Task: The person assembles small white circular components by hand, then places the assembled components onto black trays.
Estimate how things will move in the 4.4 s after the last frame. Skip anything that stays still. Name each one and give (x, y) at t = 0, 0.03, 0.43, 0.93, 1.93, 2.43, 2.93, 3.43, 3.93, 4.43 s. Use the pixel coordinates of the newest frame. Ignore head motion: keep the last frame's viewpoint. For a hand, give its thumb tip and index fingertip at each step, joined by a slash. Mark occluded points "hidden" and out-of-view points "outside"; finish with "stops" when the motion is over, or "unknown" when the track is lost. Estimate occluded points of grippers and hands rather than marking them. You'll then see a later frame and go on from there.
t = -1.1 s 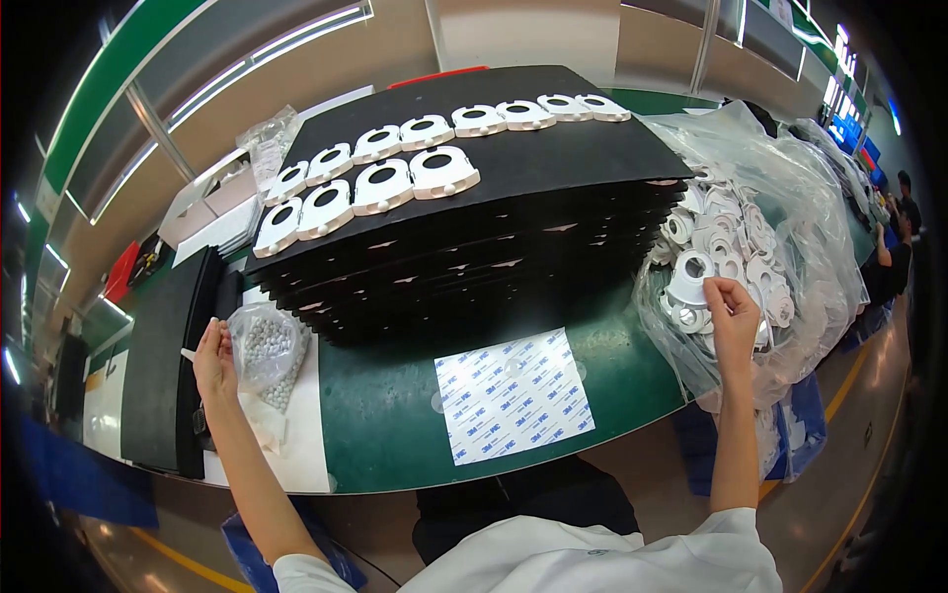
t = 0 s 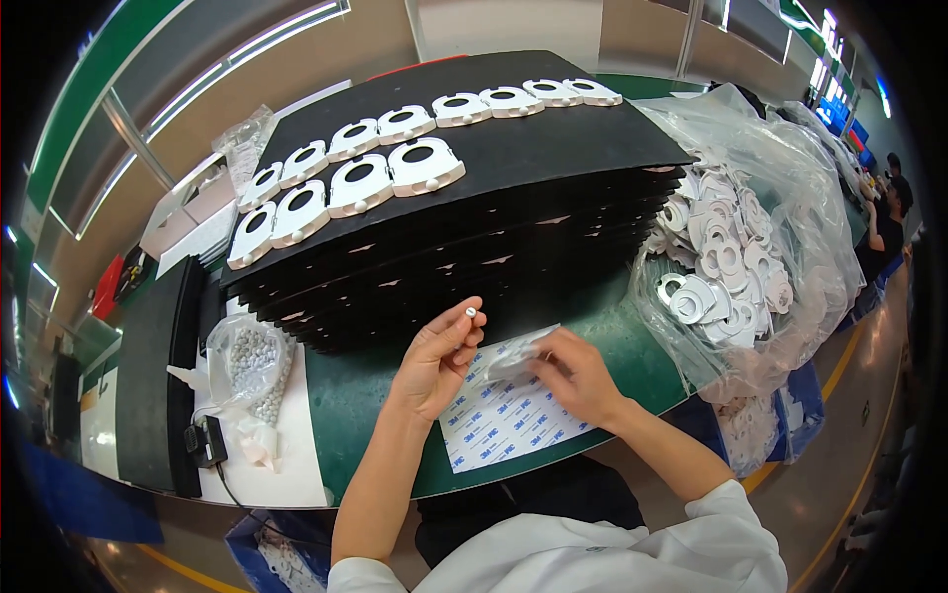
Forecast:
white plastic plate with round hole: (508, 360) (511, 356) (515, 281) (509, 291) (488, 149) stops
white plastic plate with round hole: (692, 299) (692, 299) (692, 299) (692, 299) (692, 299) (699, 305) (528, 337) (522, 334) (513, 289) (553, 159)
small white round cap: (471, 313) (471, 313) (488, 322) (483, 330) hidden hidden hidden hidden hidden hidden
small white round cap: hidden hidden hidden hidden hidden (465, 314) (473, 308) (469, 311) (489, 330) (539, 218)
left hand: (465, 316)/(475, 301) (466, 317)/(476, 301) (479, 325)/(488, 319) (480, 330)/(484, 331) (428, 305)/(449, 312) (461, 318)/(465, 305) (464, 311)/(474, 304) (460, 313)/(472, 302) (486, 334)/(488, 326) (461, 320)/(467, 307)
right hand: (534, 365)/(534, 356) (538, 357)/(537, 348) (532, 297)/(526, 294) (524, 313)/(523, 310) (696, 196)/(693, 187) (712, 301)/(701, 283) (554, 352)/(551, 340) (539, 353)/(541, 342) (529, 314)/(529, 303) (591, 192)/(595, 151)

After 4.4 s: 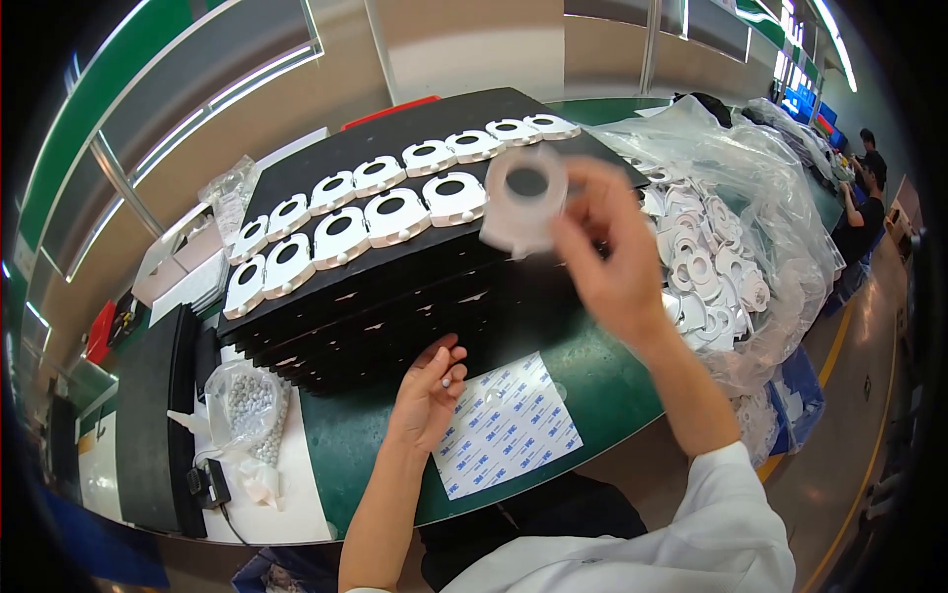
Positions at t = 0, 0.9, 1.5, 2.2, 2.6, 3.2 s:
white plastic plate with round hole: (524, 200) (526, 179) stops
white plastic plate with round hole: (658, 306) (658, 306) (548, 346) (518, 337) (497, 317) (583, 128)
small white round cap: (446, 382) (463, 352) (463, 349) (463, 346) (477, 356) (587, 174)
left hand: (453, 354)/(458, 341) (458, 348)/(458, 341) (456, 354)/(463, 341) (459, 350)/(466, 339) (472, 361)/(476, 351) (439, 346)/(455, 336)
right hand: (563, 226)/(564, 188) (669, 316)/(673, 301) (573, 358)/(568, 352) (529, 363)/(531, 359) (513, 341)/(510, 338) (612, 144)/(613, 116)

